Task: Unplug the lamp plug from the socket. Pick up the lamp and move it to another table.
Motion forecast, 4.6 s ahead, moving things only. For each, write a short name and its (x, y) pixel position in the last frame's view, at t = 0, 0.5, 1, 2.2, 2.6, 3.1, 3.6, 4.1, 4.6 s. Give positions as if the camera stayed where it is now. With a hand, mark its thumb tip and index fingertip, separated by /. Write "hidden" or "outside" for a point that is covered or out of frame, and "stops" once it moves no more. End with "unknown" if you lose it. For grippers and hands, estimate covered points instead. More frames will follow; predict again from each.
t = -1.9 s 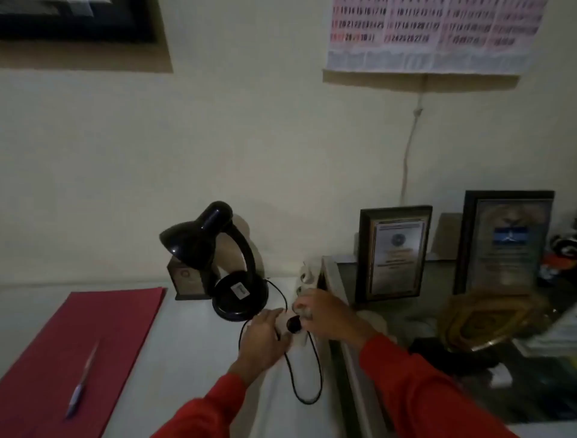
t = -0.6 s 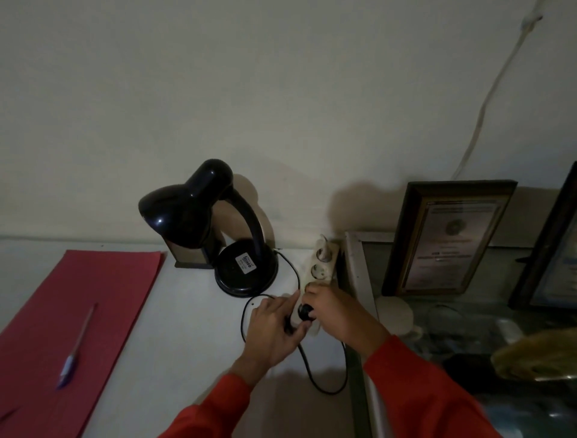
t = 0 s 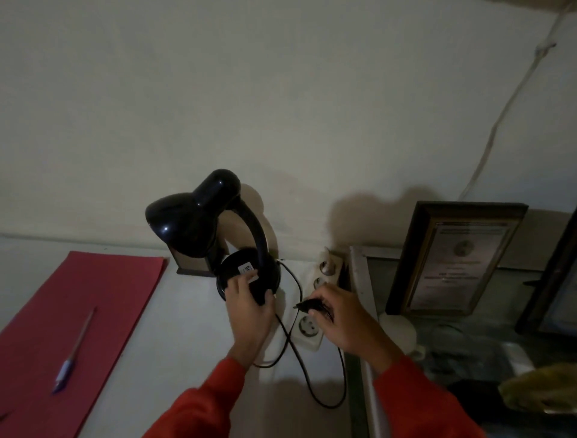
black desk lamp: (229, 231) (229, 234) (222, 257) (210, 269) (194, 276) (191, 278) (180, 309) outside hidden
black lamp plug: (311, 305) (309, 307) (304, 301) (296, 307) (294, 309) (295, 299) (315, 307) hidden hidden
left hand: (269, 291)/(255, 273) (280, 285)/(251, 260) (258, 334)/(248, 288) (219, 284)/(239, 313) (196, 279)/(217, 315) (189, 264)/(208, 306) (184, 283)/(211, 329) outside unknown
right hand: (307, 310)/(307, 303) (307, 312)/(307, 306) (305, 306)/(304, 299) (299, 312)/(296, 305) (296, 315)/(293, 308) (298, 305)/(292, 296) (318, 313)/(310, 306) unknown

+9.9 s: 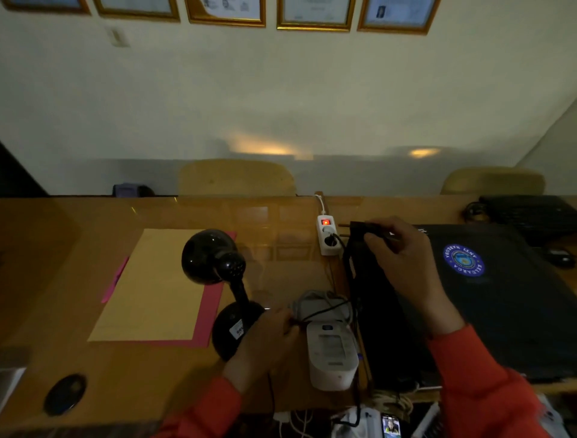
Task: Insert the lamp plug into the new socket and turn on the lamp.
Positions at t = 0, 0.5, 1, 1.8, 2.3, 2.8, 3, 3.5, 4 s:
black lamp plug: (363, 230) (382, 193) (342, 215) (328, 231) stops
left hand: (299, 322)/(298, 321) (303, 277)/(303, 268) (312, 261)/(308, 249) (313, 280)/(308, 261) (313, 276)/(309, 263) (318, 270)/(316, 268) (322, 293)/(321, 289) (269, 367)/(279, 371) (243, 359)/(242, 339)
right hand: (365, 235)/(361, 220) (385, 199)/(383, 186) (346, 216)/(339, 213) (331, 225)/(327, 226) (331, 228)/(329, 229) (335, 237)/(331, 232) (333, 263)/(330, 257) (281, 359)/(286, 368) (296, 347)/(288, 350)

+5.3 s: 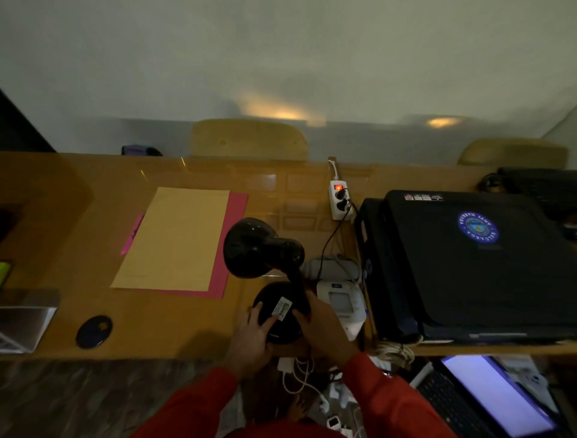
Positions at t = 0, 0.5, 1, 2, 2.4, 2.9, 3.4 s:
left hand: (270, 339)/(275, 311) (271, 337)/(274, 304) (266, 330)/(270, 297) (266, 339)/(271, 316) (264, 354)/(263, 324) (268, 357)/(267, 325) (273, 331)/(271, 303)
right hand: (293, 306)/(295, 295) (296, 310)/(297, 298) (296, 311)/(298, 299) (318, 327)/(315, 316) (326, 337)/(323, 321) (318, 339)/(318, 320) (310, 323)/(307, 302)

